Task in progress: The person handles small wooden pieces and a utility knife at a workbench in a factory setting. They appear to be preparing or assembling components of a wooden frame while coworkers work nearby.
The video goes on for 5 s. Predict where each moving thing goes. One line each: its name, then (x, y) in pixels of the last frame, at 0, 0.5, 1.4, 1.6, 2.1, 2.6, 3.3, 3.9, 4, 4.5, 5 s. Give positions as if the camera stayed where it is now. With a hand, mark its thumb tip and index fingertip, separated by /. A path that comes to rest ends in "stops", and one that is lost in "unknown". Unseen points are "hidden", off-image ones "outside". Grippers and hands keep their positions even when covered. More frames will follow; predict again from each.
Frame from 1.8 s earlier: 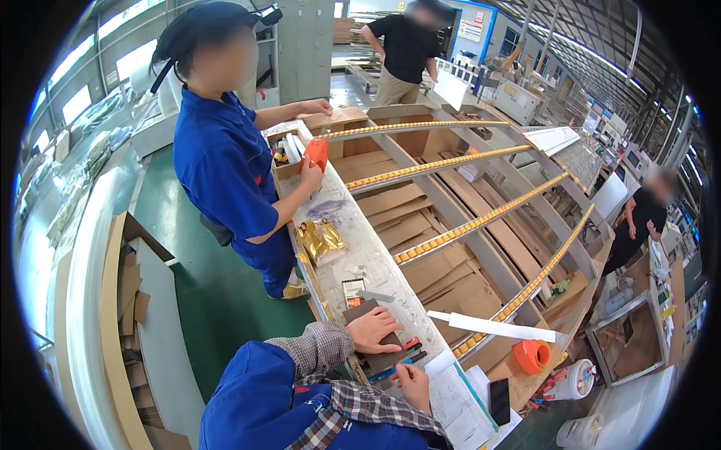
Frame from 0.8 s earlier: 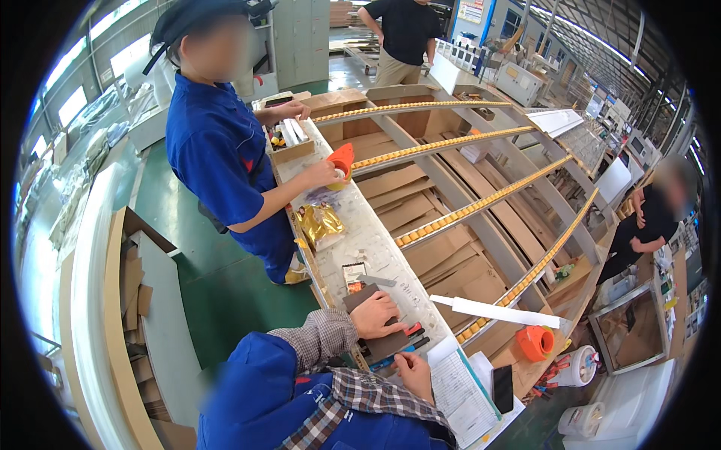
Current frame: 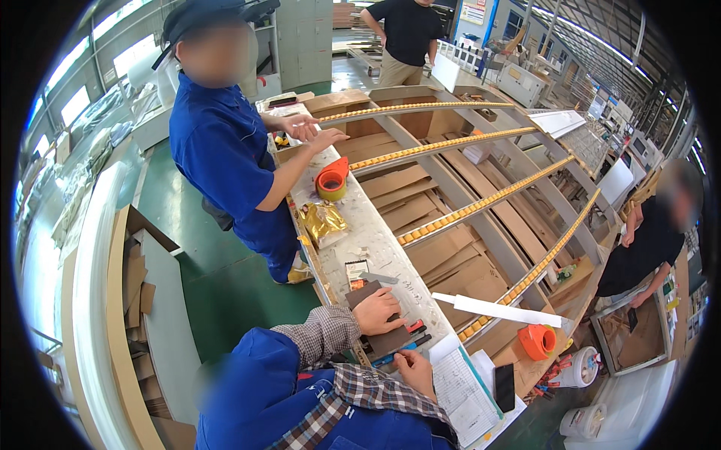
left hand: (403, 321)/(396, 315) (404, 320)/(396, 315) (405, 319)/(396, 315) (405, 319)/(396, 314) (405, 319)/(398, 314) (404, 319)/(399, 313) (402, 319)/(393, 314) (402, 319)/(393, 315) (401, 319)/(393, 315) (400, 318)/(394, 314) (391, 310)/(406, 299)

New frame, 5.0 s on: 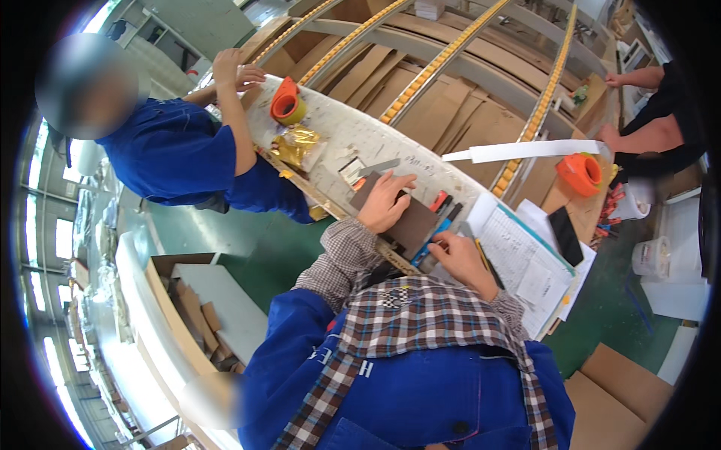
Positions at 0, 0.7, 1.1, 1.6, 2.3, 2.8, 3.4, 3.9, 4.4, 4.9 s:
left hand: (404, 198)/(414, 178) (353, 193)/(348, 170) (361, 190)/(353, 173) (362, 192)/(353, 175) (364, 193)/(354, 175) (365, 194)/(356, 175) (361, 192)/(354, 175) (355, 190)/(351, 174) (346, 192)/(338, 170) (347, 192)/(341, 169)

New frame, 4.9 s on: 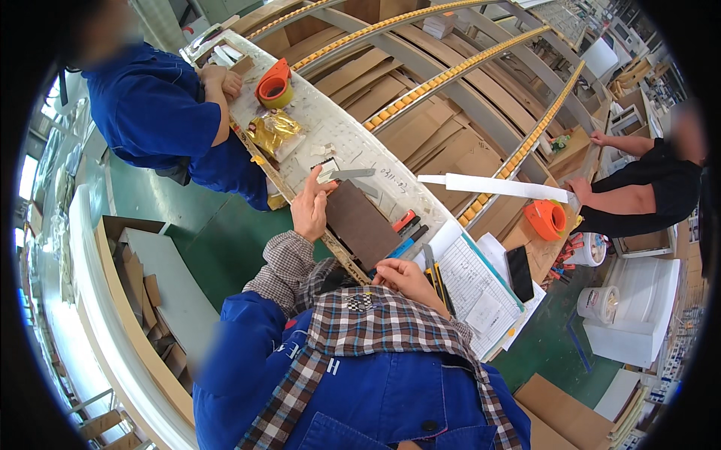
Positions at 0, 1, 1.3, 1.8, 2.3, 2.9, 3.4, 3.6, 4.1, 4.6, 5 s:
left hand: (320, 191)/(319, 166) (317, 194)/(312, 171) (314, 195)/(312, 171) (314, 196)/(314, 173) (316, 196)/(317, 177) (316, 197)/(319, 179) (317, 195)/(319, 179) (318, 195)/(319, 181) (328, 200)/(330, 177) stops

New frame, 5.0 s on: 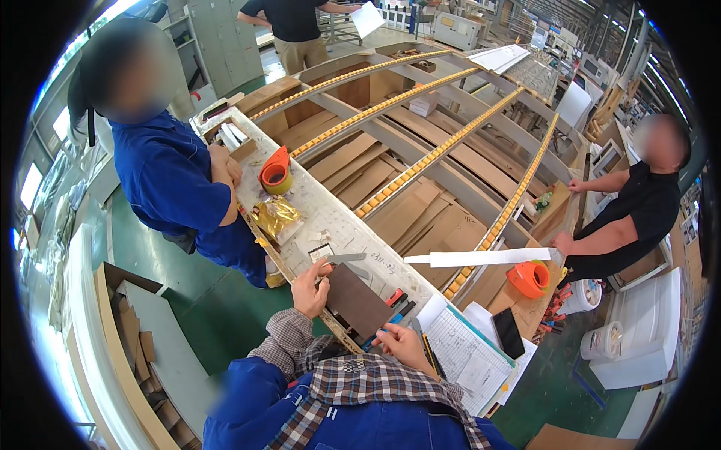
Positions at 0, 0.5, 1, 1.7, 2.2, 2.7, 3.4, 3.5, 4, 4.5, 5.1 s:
left hand: (322, 281)/(323, 260) (323, 278)/(318, 265) (315, 277)/(312, 262) (312, 277)/(310, 261) (310, 275)/(309, 260) (311, 275)/(310, 260) (311, 275)/(311, 261) (311, 275)/(310, 261) (318, 280)/(319, 253) (322, 281)/(324, 257) (341, 275)/(326, 258)
right hand: (379, 333)/(376, 325) (375, 338)/(370, 340) (373, 340)/(368, 344) (374, 339)/(369, 343) (375, 341)/(370, 343) (377, 341)/(371, 339) (378, 339)/(372, 338) (379, 339)/(372, 338) (385, 335)/(378, 332) (391, 331)/(386, 325) (388, 331)/(384, 326)

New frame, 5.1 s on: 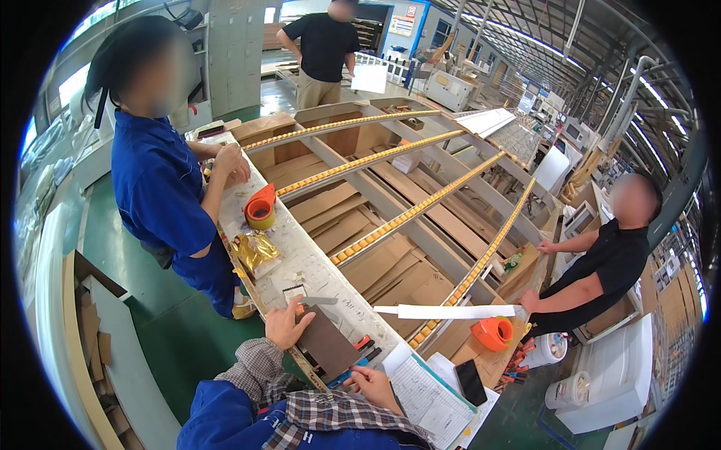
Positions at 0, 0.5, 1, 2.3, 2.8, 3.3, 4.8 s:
left hand: (312, 316)/(299, 297) (318, 320)/(295, 295) (318, 321)/(294, 295) (310, 314)/(293, 295) (307, 312)/(294, 297) (305, 309)/(292, 293) (274, 301)/(270, 285)
right hand: (353, 373)/(349, 368) (352, 374)/(349, 369) (352, 375)/(348, 369) (350, 376)/(348, 370) (349, 376)/(347, 369) (349, 376)/(347, 370) (342, 379)/(339, 380)

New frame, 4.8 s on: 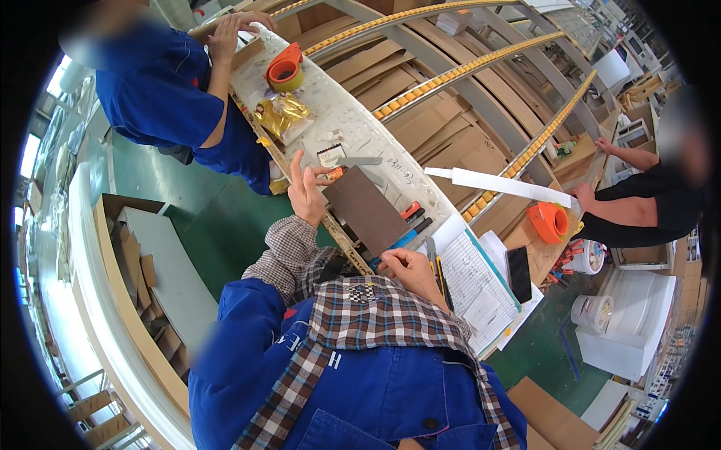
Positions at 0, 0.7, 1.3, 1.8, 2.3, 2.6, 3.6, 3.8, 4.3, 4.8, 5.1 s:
left hand: (307, 168)/(301, 150) (308, 169)/(304, 151) (314, 171)/(308, 152) (312, 171)/(307, 151) (312, 170)/(307, 151) (315, 172)/(309, 150) (326, 174)/(316, 146) (331, 175)/(323, 144) (333, 176)/(325, 145) (326, 174)/(318, 145) (318, 180)/(318, 156)
right hand: (387, 257)/(383, 257) (386, 257)/(382, 257) (387, 257)/(382, 255) (387, 258)/(383, 255) (386, 257)/(383, 255) (396, 252)/(392, 248) (402, 247)/(399, 240) (404, 246)/(403, 239) (401, 247)/(403, 235) (400, 248)/(401, 238) (388, 258)/(390, 252)

